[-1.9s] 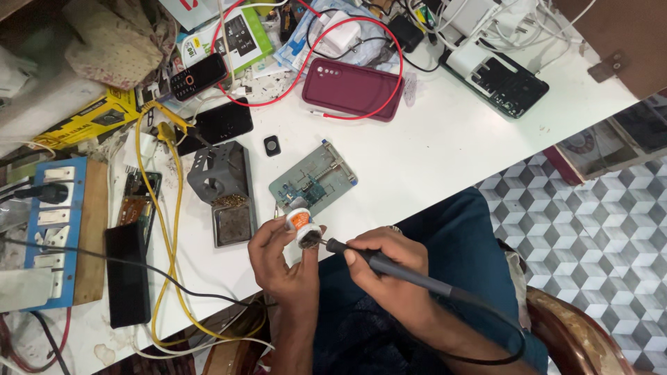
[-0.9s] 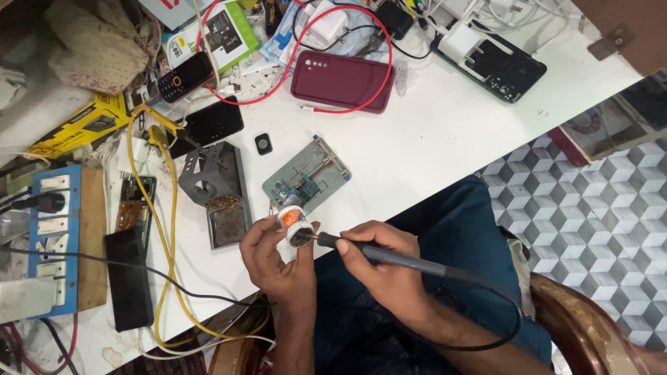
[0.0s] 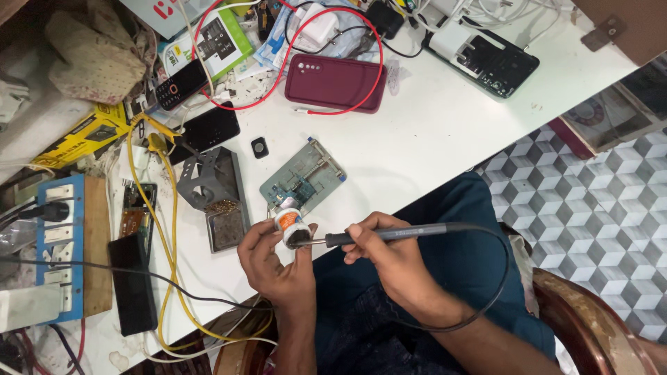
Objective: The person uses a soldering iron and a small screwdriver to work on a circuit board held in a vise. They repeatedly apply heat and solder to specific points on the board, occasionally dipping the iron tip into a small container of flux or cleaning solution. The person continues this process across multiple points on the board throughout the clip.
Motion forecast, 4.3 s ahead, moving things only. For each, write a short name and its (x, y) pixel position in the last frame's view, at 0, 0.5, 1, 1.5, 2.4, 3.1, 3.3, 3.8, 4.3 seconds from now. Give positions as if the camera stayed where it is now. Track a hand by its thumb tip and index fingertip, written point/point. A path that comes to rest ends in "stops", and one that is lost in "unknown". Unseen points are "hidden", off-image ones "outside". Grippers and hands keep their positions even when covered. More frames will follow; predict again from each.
grey and black soldering iron: (375, 235) (397, 217) (412, 190) (411, 182) (373, 163) (381, 194) (375, 195) (362, 206) (359, 210)
small white round flux container with orange label: (293, 228) (268, 212) (265, 126) (270, 114) stops
small green and black screwdriver: hidden (265, 236) hidden hidden (250, 269) (253, 223) (253, 225) (266, 225) (262, 225)
left hand: (307, 236)/(279, 232) (288, 212)/(254, 205) (277, 133)/(256, 112) (273, 162)/(252, 134) (256, 269)/(247, 262) (254, 223)/(243, 220) (273, 217)/(250, 217) (283, 214)/(266, 214) (282, 214)/(265, 214)
right hand: (357, 228)/(354, 239) (397, 204)/(392, 220) (414, 171)/(399, 184) (412, 169)/(399, 176) (358, 162)/(354, 157) (345, 197)/(344, 186) (344, 198)/(343, 187) (339, 208)/(334, 195) (337, 212)/(330, 197)

